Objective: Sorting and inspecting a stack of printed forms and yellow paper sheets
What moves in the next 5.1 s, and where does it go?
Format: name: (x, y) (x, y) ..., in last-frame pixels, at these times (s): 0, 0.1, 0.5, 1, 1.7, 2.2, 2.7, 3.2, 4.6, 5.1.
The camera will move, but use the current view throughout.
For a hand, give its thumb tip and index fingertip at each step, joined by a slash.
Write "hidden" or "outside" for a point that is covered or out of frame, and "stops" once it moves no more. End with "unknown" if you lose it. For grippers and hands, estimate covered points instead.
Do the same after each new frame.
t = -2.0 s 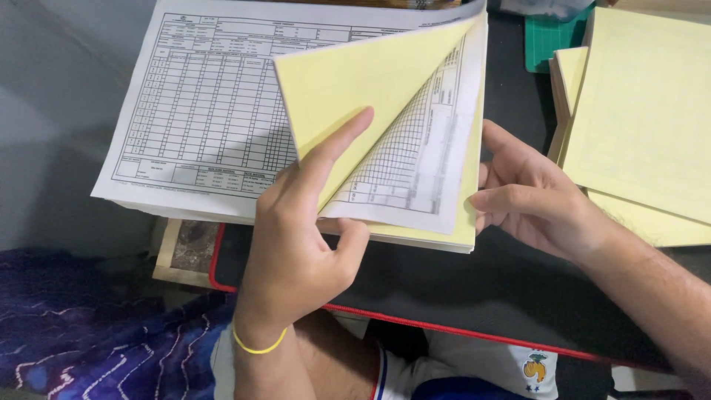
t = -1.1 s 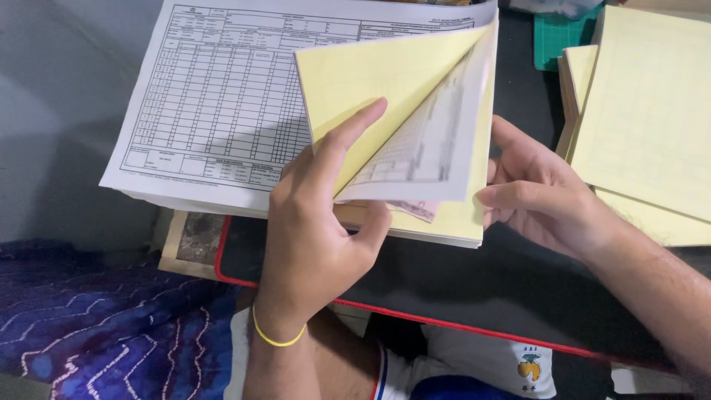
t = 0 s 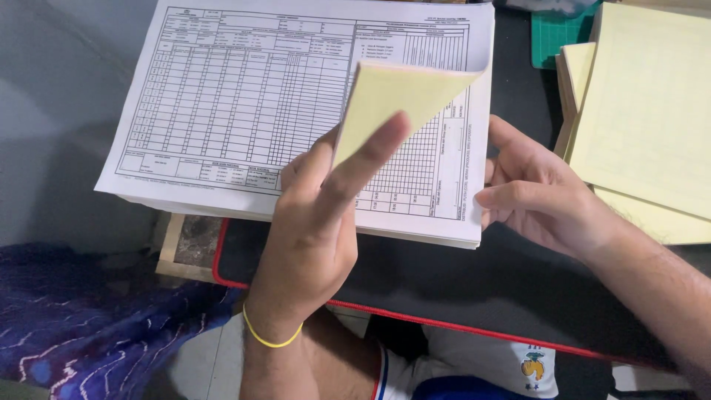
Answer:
left hand: (354, 176)/(389, 130) (387, 191)/(417, 131) (414, 199)/(409, 122) (335, 209)/(397, 153) (400, 200)/(418, 130) (370, 175)/(422, 134) (395, 193)/(418, 128) (399, 198)/(431, 152) (428, 212)/(426, 145) (399, 189)/(422, 140)

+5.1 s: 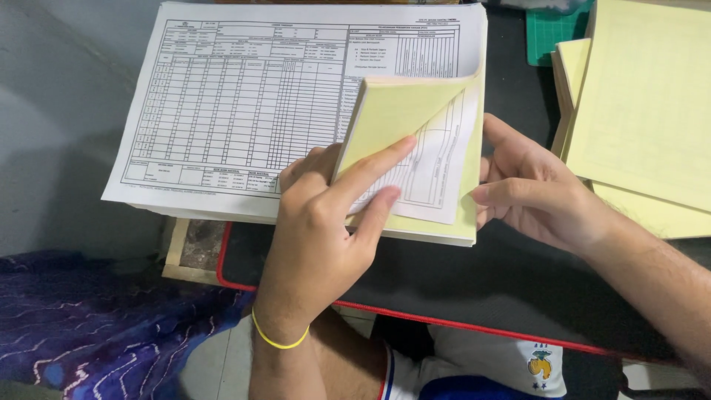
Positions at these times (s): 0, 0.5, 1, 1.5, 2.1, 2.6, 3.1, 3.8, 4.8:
bundle of white printed forms with pink and yellow sheets: (301, 117) (302, 116) (302, 116) (302, 116) (304, 116) (302, 121) (437, 260) (568, 344) outside
left hand: (390, 189)/(409, 140) (354, 169)/(365, 136) (413, 202)/(412, 136) (405, 201)/(408, 136) (330, 216)/(376, 123) (339, 165)/(315, 107) outside (385, 346)/(366, 321) outside/(511, 387)
right hand: (479, 197)/(442, 120) (479, 196)/(441, 121) (478, 197)/(437, 122) (479, 197)/(438, 126) (479, 195)/(441, 124) (503, 170)/(443, 136) (588, 224)/(565, 211) outside outside

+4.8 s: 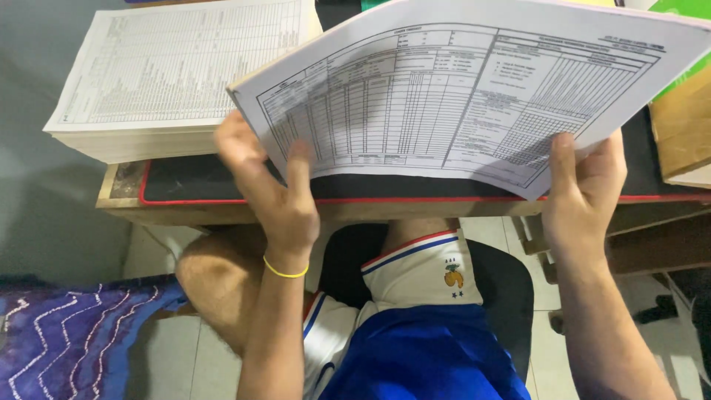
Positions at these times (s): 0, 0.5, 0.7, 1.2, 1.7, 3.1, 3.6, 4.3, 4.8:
bundle of white printed forms with pink and yellow sheets: (444, 100) (470, 110) (469, 91) (421, 9) (408, 3) (473, 241) (553, 225) (444, 87) (410, 87)
left hand: (297, 142)/(258, 123) (459, 66)/(493, 73) (447, 38)/outside (278, 13)/outside (305, 32)/(281, 3) (415, 309)/(416, 323) (405, 246)/(379, 232) (259, 145)/(255, 144) (291, 141)/(258, 122)
right hand: (568, 133)/(572, 110) (564, 145)/(571, 119) (652, 99)/outside (501, 43)/(556, 1) (475, 52)/(511, 10) unknown

